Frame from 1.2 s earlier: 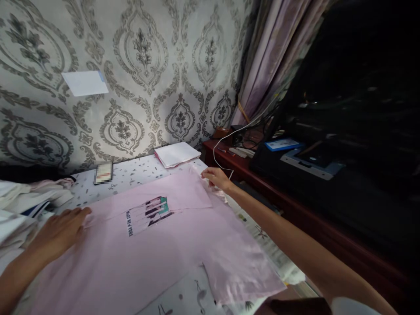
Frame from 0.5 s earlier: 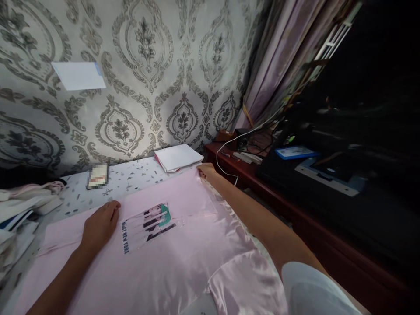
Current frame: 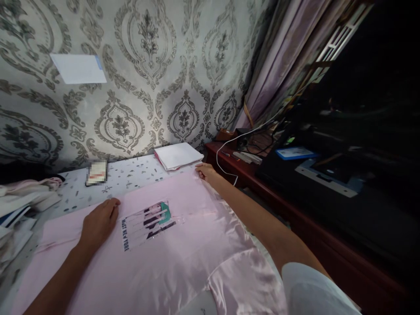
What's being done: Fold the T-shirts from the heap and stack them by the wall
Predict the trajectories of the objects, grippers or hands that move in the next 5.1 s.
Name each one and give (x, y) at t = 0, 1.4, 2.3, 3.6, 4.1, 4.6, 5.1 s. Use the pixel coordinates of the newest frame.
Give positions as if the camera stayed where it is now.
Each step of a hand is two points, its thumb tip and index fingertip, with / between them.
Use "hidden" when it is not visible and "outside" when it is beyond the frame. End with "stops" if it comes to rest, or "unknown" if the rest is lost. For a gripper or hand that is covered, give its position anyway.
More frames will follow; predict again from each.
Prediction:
pink T-shirt with graphic print: (147, 236) (146, 245) (146, 245) (137, 256) (134, 230) (144, 227) (158, 227)
left hand: (115, 206)/(118, 206) (120, 211)/(115, 198) (139, 216)/(137, 200) outside (43, 271)/(52, 274) (113, 246)/(118, 233) (181, 187)/(178, 186)
right hand: (193, 163)/(195, 164) (176, 184)/(178, 176) (158, 200)/(157, 190) (285, 300)/outside (204, 178)/(205, 182) (232, 214)/(231, 213) (237, 206)/(236, 207)

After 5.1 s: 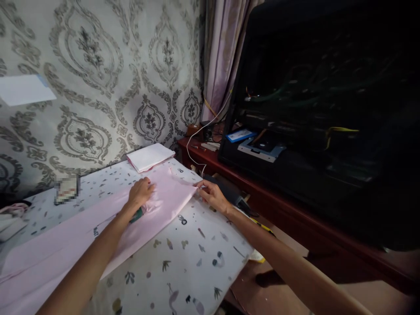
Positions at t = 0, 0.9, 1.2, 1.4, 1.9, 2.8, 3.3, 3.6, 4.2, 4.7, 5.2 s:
pink T-shirt with graphic print: (128, 223) (129, 223) (128, 224) (128, 224) (120, 222) (112, 227) (112, 227) (112, 227) (101, 236) (98, 234) (95, 237)
right hand: (195, 189)/(197, 190) (199, 195)/(191, 183) (200, 192)/(192, 181) (200, 191)/(192, 182) (198, 191)/(192, 188) (154, 200)/(152, 190) (142, 213)/(138, 202) (127, 227)/(122, 216) (126, 221)/(121, 211) (137, 213)/(135, 202) (139, 210)/(139, 198)

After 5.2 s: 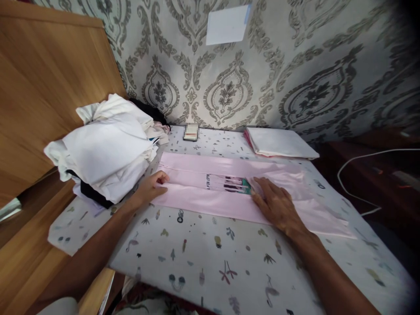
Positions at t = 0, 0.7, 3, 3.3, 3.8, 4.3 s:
left hand: (167, 189)/(167, 182) (163, 182)/(158, 183) unknown
right hand: (253, 191)/(252, 179) (260, 191)/(259, 180) (320, 191)/(310, 184) (351, 217)/(338, 212) (353, 227)/(344, 218) (263, 188)/(262, 177)

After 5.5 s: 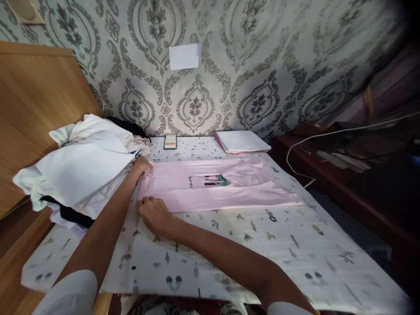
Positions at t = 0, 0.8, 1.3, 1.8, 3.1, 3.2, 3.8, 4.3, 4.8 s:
pink T-shirt with graphic print: (205, 185) (221, 181) (226, 182) stops
right hand: (144, 210)/(141, 208) (214, 205)/(211, 199) (227, 203)/(219, 192) (228, 196)/(225, 184) (198, 176)/(195, 169) (200, 170)/(201, 164) (200, 171)/(203, 163) (200, 170)/(202, 162) (191, 178)/(190, 171)

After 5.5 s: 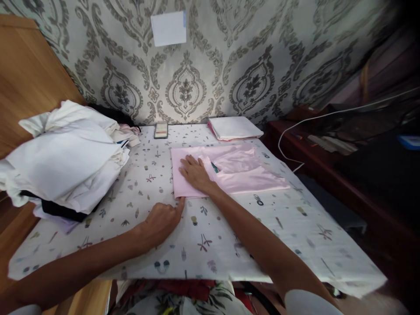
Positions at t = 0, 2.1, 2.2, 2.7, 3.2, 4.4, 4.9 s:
pink T-shirt with graphic print: (217, 171) (174, 182) (179, 178) (209, 184) (211, 184) (204, 182) (204, 180)
right hand: (181, 168)/(181, 161) (133, 210)/(137, 210) (146, 202)/(152, 203) (243, 190)/(248, 193) (247, 188)/(253, 194) (207, 155)/(206, 151) (206, 156)/(206, 150)

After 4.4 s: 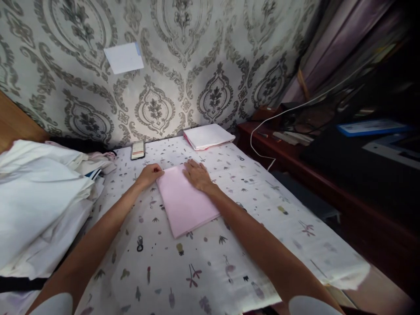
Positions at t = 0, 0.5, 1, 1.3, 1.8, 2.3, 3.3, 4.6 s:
pink T-shirt with graphic print: (186, 199) (184, 198) (184, 198) (185, 199) (190, 198) (181, 199) (206, 151) (211, 131)
left hand: (164, 171)/(160, 173) (159, 171)/(158, 173) (175, 251)/(185, 244) (168, 248)/(177, 237) (173, 211)/(165, 211) (160, 212)/(158, 206) (189, 154)/(184, 144) (171, 174)/(170, 173)
right hand: (184, 170)/(184, 165) (184, 171)/(183, 164) (184, 170)/(183, 166) (184, 171)/(183, 167) (192, 167)/(191, 160) (196, 172)/(201, 170) (223, 137)/(223, 137) unknown

